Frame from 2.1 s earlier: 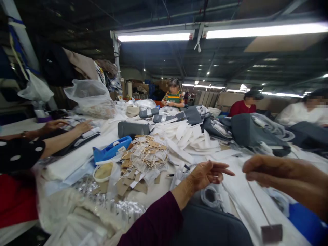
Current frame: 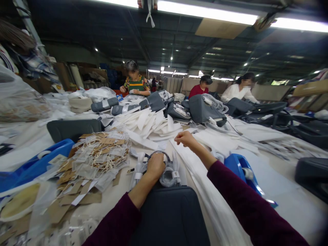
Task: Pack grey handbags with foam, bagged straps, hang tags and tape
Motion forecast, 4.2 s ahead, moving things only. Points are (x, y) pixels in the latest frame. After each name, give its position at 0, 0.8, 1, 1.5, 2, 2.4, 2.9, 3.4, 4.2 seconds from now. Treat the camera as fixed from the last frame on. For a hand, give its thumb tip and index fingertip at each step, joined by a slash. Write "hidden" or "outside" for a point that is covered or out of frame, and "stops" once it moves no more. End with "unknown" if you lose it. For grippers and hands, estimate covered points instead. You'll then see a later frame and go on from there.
hang tag with string: hidden hidden hidden (164, 148) (161, 148) (160, 150) (161, 149) (171, 148) (184, 147)
left hand: (162, 161)/(166, 162) (162, 156)/(164, 159) (167, 155)/(169, 158) (163, 148)/(165, 151) (159, 144)/(159, 145) (158, 148)/(161, 145) (163, 147)/(163, 149) (162, 156)/(167, 150) (168, 158)/(171, 157)
right hand: (172, 140)/(177, 141) (170, 156)/(169, 156) (169, 151)/(168, 151) (173, 149)/(168, 144) (164, 148)/(167, 150) (164, 152)/(164, 152) (163, 155)/(163, 147) unknown

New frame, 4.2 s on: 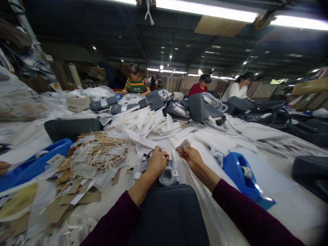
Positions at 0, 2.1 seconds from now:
left hand: (167, 157)/(170, 156) (161, 159)/(166, 157)
right hand: (183, 147)/(182, 146) (216, 161)/(220, 161)

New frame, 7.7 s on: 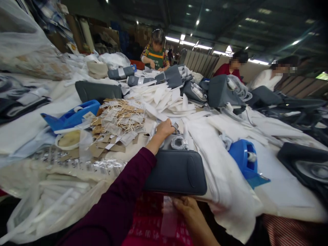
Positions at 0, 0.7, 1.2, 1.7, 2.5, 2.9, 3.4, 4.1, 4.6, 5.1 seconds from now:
translucent wrapping strip: (170, 215) (173, 126) (165, 134) (164, 152) (164, 156) (165, 154) (167, 157) (168, 169) (171, 168) (169, 177)
left hand: (171, 128)/(171, 125) (176, 118)/(173, 121) (158, 109)/(165, 112) (172, 135)/(176, 135) (171, 143)/(179, 137) (173, 146)/(182, 135) (176, 143)/(182, 136) (174, 137)/(181, 133) (168, 161)/(175, 154) (165, 174)/(176, 166)
right hand: (172, 197)/(168, 202) (176, 132)/(174, 129) (169, 139)/(166, 139) (167, 155)/(158, 155) (165, 159)/(159, 157) (168, 158)/(160, 156) (169, 165)/(161, 162) (166, 187)/(161, 173) (165, 189)/(162, 175) (165, 194)/(163, 182)

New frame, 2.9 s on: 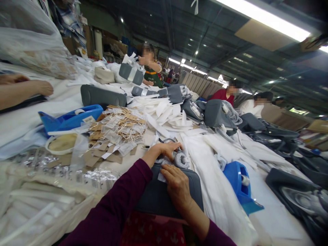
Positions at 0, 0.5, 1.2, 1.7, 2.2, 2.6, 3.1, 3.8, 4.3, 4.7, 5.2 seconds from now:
translucent wrapping strip: (165, 169) (167, 174) (166, 186) (170, 186) (168, 196) (171, 199) (169, 213) (170, 198) (167, 191) (168, 190) (171, 194)
left hand: (172, 162)/(182, 151) (176, 159)/(181, 151) (174, 153)/(181, 149) (167, 178)/(175, 171) (163, 192)/(175, 184) (166, 202)/(176, 190) (168, 208)/(177, 194) (160, 215)/(171, 208) (158, 218)/(169, 206) (155, 219)/(170, 210) (152, 214)/(172, 211)
right hand: (169, 175)/(160, 172) (170, 183)/(161, 179) (163, 208)/(160, 192) (162, 210)/(162, 194) (163, 217)/(162, 202) (177, 233)/(167, 218) outside (172, 202)/(169, 207) (171, 193)/(170, 196) (168, 190)/(170, 190) (272, 194)/(264, 192)

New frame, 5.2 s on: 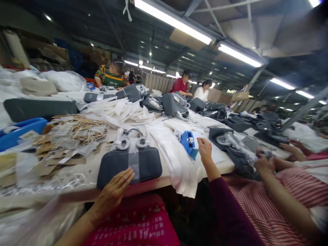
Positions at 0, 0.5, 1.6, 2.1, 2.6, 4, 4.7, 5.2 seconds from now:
grey handbag with wrapped handles: (130, 166) (130, 166) (130, 166) (130, 166) (130, 166) (133, 163) (141, 157) (144, 156)
translucent wrapping strip: (134, 166) (133, 164) (134, 166) (136, 175) (135, 176) (131, 165) stops
left hand: (121, 186)/(136, 176) (120, 184)/(136, 176) (126, 187)/(134, 177) (126, 187)/(135, 176) (127, 187)/(136, 177) (129, 162)/(139, 156) (155, 142)/(159, 142) (158, 143)/(154, 145)
right hand: (196, 140)/(194, 141) (198, 138)/(197, 139) (148, 166)/(149, 171) (130, 165)/(129, 167) (127, 162)/(125, 162) (153, 154)/(152, 152) (154, 159)/(154, 152) unknown

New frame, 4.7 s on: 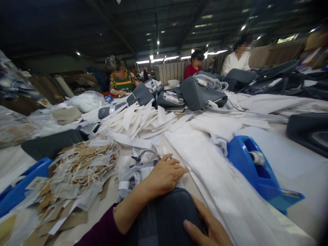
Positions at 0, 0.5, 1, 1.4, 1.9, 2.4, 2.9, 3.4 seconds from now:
grey handbag with wrapped handles: (161, 217) (166, 214) (176, 209) (173, 211) (166, 218) (155, 203) stops
white foam strip: hidden hidden hidden hidden hidden hidden (155, 111) (196, 154)
left hand: (182, 176)/(189, 173) (188, 179)/(181, 179) (189, 177)/(190, 177) (195, 191)/(197, 182) (196, 196)/(185, 190) (192, 204)/(177, 190) (181, 171)/(179, 179) (189, 197)/(178, 188)

